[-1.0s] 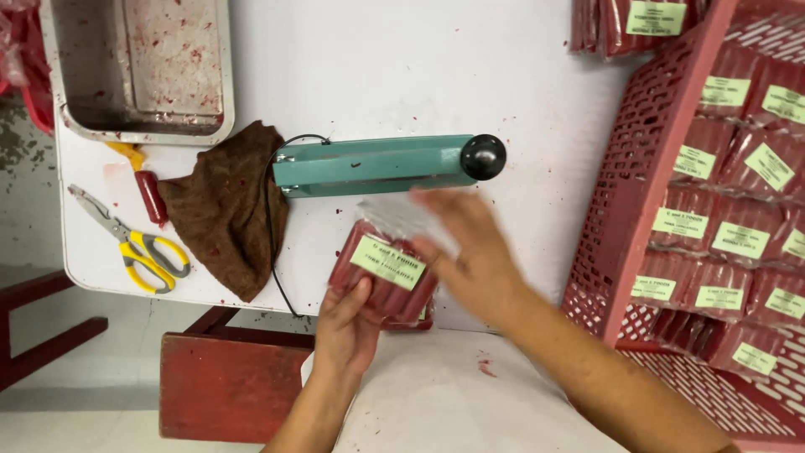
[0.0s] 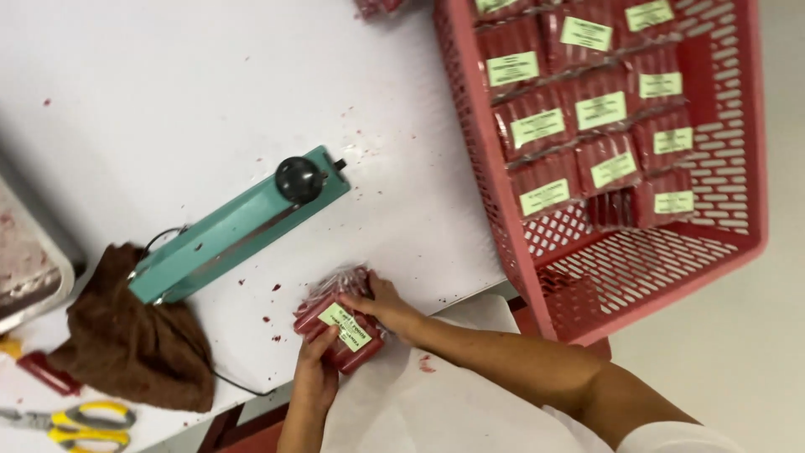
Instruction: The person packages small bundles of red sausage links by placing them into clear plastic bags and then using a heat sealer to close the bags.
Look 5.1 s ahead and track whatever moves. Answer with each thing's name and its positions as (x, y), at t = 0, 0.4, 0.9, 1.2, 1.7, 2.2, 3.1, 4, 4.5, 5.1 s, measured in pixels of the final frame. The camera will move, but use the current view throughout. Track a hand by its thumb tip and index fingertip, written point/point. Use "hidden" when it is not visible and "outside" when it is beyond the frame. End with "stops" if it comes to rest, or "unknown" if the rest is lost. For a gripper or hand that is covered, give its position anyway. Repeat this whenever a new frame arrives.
stack of bagged red sausages: (340, 327) (429, 277) (659, 246) (642, 211) (597, 214) (619, 205) hidden hidden hidden hidden
stack of bagged red sausages: (379, 8) (379, 8) (379, 8) (379, 8) (379, 8) (379, 8) (379, 8) outside outside outside
left hand: (338, 327)/(336, 305) (434, 326)/(417, 274) (686, 262)/(651, 201) (670, 242)/(700, 203) (625, 222)/(563, 220) (643, 220)/(602, 213) outside outside/(342, 36) outside outside
right hand: (336, 299)/(350, 283) (451, 321)/(464, 232) (691, 249)/(646, 244) (632, 222)/(600, 225) (618, 221)/(590, 227) (638, 204)/(602, 204) (425, 16)/(422, 41) outside outside outside/(405, 2)

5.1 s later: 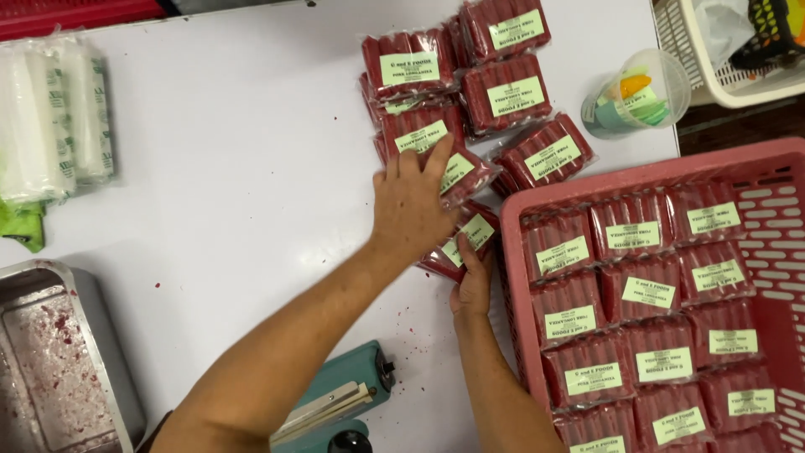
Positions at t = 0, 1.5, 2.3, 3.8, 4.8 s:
stack of bagged red sausages: (463, 243) (481, 390) outside outside outside
clear bag of red sausages with label: (453, 174) (474, 346) outside outside outside
left hand: (462, 203)/(448, 136) (510, 317)/(453, 288) outside outside outside
right hand: (459, 237)/(466, 232) (502, 337)/(489, 314) outside/(489, 436) outside outside

